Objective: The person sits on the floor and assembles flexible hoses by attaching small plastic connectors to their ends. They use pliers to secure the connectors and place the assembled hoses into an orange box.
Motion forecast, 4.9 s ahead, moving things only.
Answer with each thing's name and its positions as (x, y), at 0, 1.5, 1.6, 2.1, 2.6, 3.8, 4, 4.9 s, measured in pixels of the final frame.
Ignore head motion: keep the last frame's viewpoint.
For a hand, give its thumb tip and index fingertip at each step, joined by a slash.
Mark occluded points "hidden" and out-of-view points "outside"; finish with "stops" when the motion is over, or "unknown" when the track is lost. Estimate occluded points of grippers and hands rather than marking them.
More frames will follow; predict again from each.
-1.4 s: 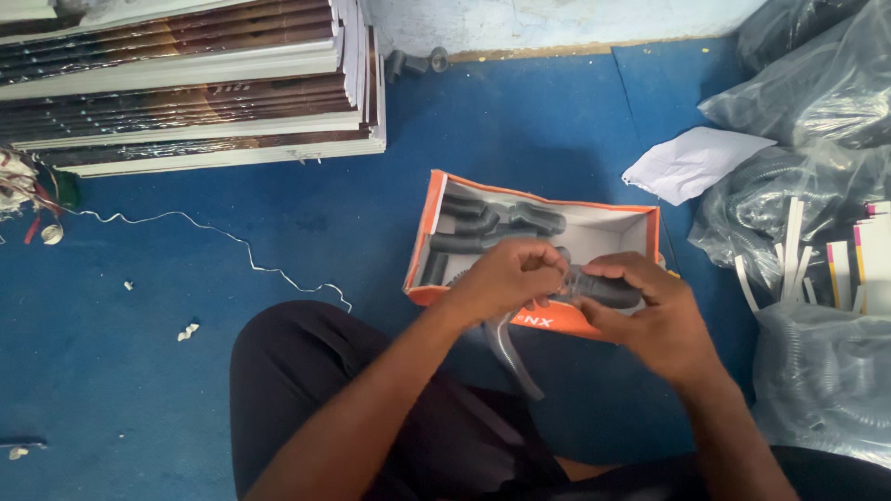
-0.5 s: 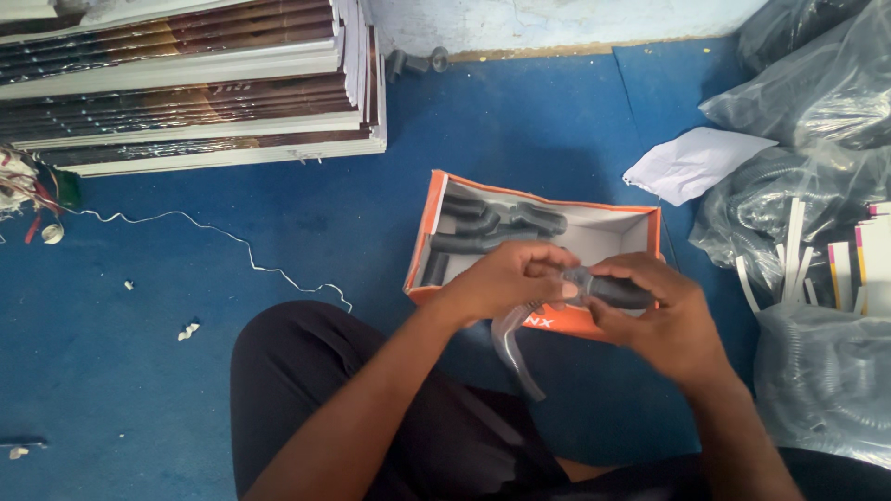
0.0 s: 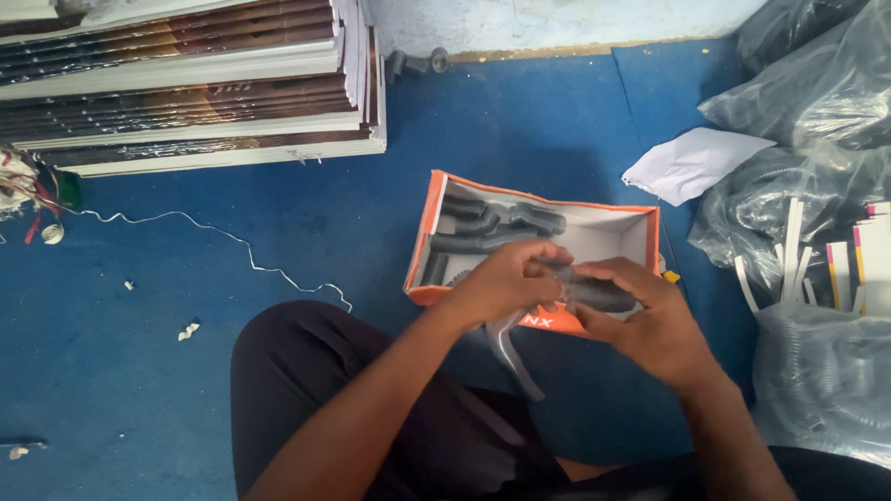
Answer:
short gray ribbed hose piece: (603, 294) (597, 294) (596, 297) (612, 293) (606, 295) (612, 289) (616, 283) (545, 215)
left hand: (560, 291)/(571, 262) (560, 293)/(569, 261) (559, 295)/(568, 264) (566, 301)/(572, 270) (558, 292)/(571, 264) (574, 283)/(579, 265) (572, 280)/(578, 267) (533, 232)/(536, 230)
right hand: (578, 316)/(577, 273) (572, 316)/(573, 266) (568, 320)/(567, 275) (587, 311)/(591, 276) (579, 315)/(579, 276) (588, 303)/(587, 270) (597, 292)/(604, 249) (668, 287)/(676, 286)

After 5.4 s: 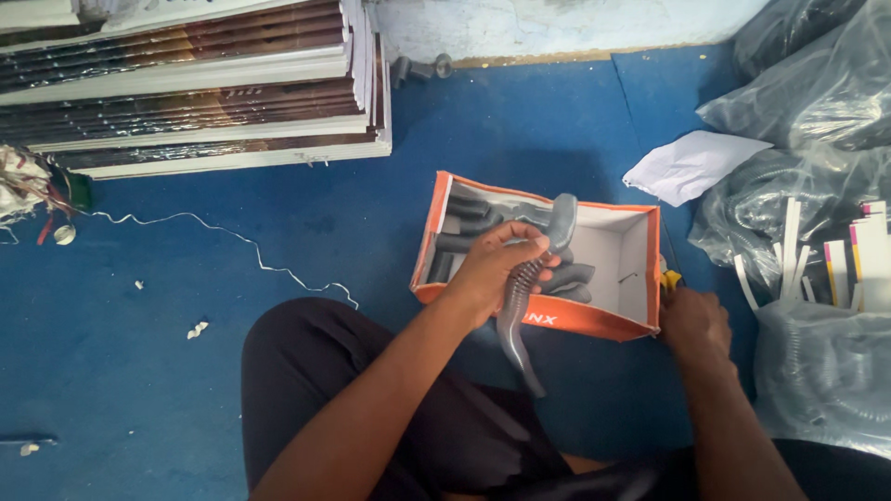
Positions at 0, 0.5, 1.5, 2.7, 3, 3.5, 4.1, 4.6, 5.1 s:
translucent gray ribbed hose: (512, 309) (513, 306) (513, 305) (501, 317) (505, 312) (516, 312) (529, 319) (564, 296) (554, 266)
short gray ribbed hose piece: (561, 223) (555, 215) (554, 212) (591, 246) stops
yellow and black pliers: (671, 283) (665, 248) (587, 267) (655, 251) (697, 258) (670, 287) stops
left hand: (544, 241)/(543, 242) (539, 234)/(540, 235) (542, 241)/(539, 237) (537, 244)/(537, 249) (532, 222)/(544, 243) (512, 206)/(554, 235) (506, 207)/(565, 219) (561, 242)/(588, 287) (578, 278)/(580, 253)
right hand: (661, 310)/(668, 305) (659, 265)/(655, 280) (590, 298)/(601, 272) (634, 264)/(656, 274) (681, 274)/(706, 280) (657, 295)/(676, 303) (541, 317)/(548, 281) (606, 280)/(608, 257) (602, 299)/(590, 273)

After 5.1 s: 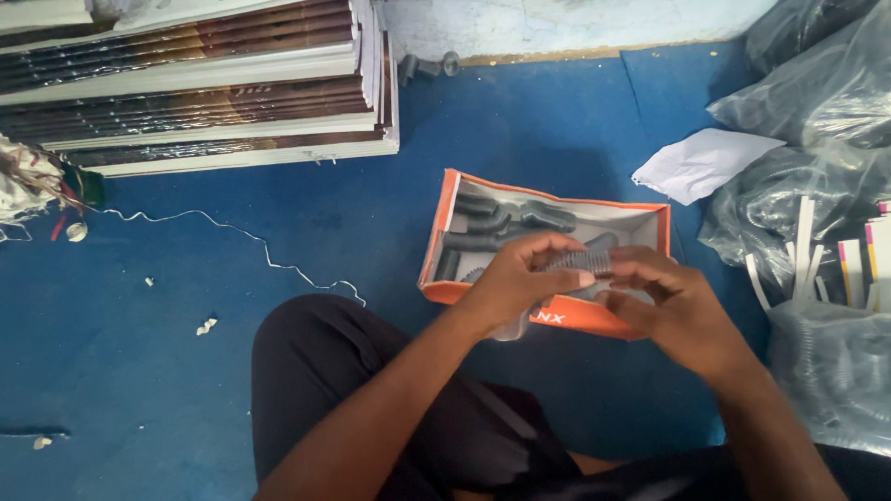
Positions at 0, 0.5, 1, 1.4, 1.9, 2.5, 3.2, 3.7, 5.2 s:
translucent gray ribbed hose: (560, 267) (559, 269) (552, 265) (553, 265) (548, 271) (552, 268) (547, 290) (546, 288) (551, 284)
left hand: (584, 279)/(586, 254) (587, 281)/(586, 260) (582, 272)/(584, 251) (577, 267)/(581, 257) (575, 272)/(575, 271) (575, 273)/(576, 271) (578, 263)/(585, 265) (578, 273)/(577, 274) (575, 283)/(570, 283)
right hand: (608, 300)/(596, 274) (604, 289)/(596, 276) (619, 273)/(615, 263) (624, 263)/(614, 261) (605, 268)/(596, 269) (583, 290)/(589, 274) (615, 273)/(613, 263) (591, 291)/(599, 271) (579, 312)/(572, 264)

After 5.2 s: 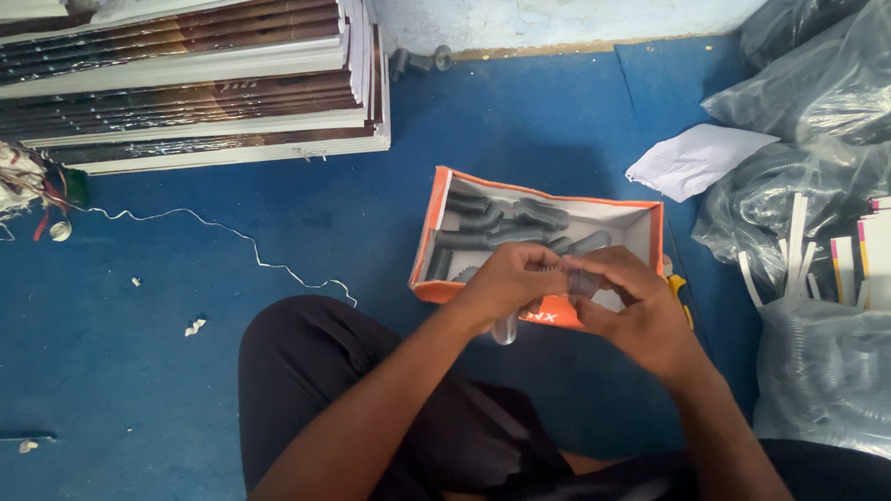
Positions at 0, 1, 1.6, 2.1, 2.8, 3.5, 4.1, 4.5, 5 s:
left hand: (569, 280)/(565, 280) (564, 275)/(569, 270) (571, 285)/(570, 276) (574, 276)/(579, 270) (567, 280)/(571, 270) (576, 283)/(577, 262) (568, 280)/(572, 259) (569, 286)/(573, 263) (575, 284)/(579, 257)
right hand: (574, 310)/(567, 262) (590, 300)/(587, 264) (574, 304)/(570, 266) (595, 292)/(593, 261) (585, 303)/(581, 253) (594, 295)/(590, 266) (587, 303)/(582, 252) (574, 308)/(572, 270) (595, 294)/(597, 270)

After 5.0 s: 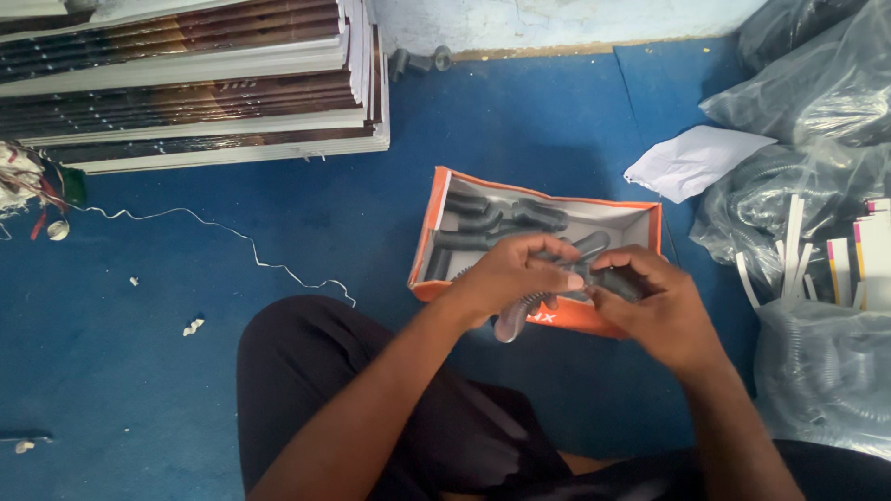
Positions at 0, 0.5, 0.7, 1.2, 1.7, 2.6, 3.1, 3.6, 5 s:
right hand: (594, 293)/(596, 269) (593, 294)/(597, 269) (590, 295)/(588, 267) (570, 302)/(572, 269) (595, 299)/(593, 274) (566, 311)/(564, 267) (592, 299)/(589, 270) (586, 300)/(580, 271) (586, 302)/(576, 267)

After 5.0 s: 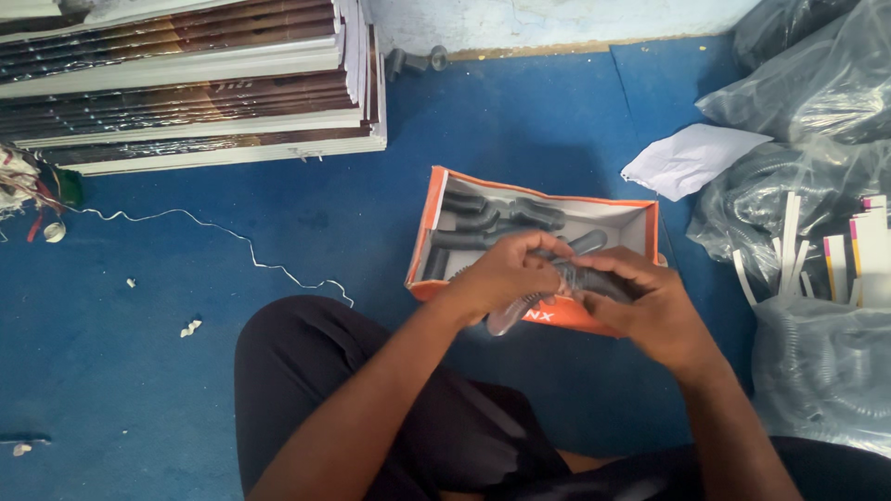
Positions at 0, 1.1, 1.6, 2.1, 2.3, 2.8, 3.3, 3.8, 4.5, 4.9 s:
translucent gray ribbed hose: (551, 287) (554, 287) (556, 284) (555, 287) (552, 289) (536, 285) (536, 280) (540, 275) (547, 257) (547, 263)
left hand: (561, 284)/(570, 259) (558, 279)/(568, 254) (561, 283)/(568, 253) (570, 287)/(575, 263) (566, 293)/(572, 269) (542, 285)/(548, 268) (543, 285)/(545, 258) (556, 270)/(559, 252) (550, 253)/(553, 234) (554, 257)/(553, 237)
right hand: (585, 301)/(576, 266) (592, 290)/(588, 265) (566, 308)/(565, 257) (574, 303)/(571, 271) (577, 300)/(573, 275) (562, 296)/(562, 273) (559, 300)/(549, 262) (552, 281)/(551, 253) (575, 270)/(565, 237) (558, 278)/(553, 241)

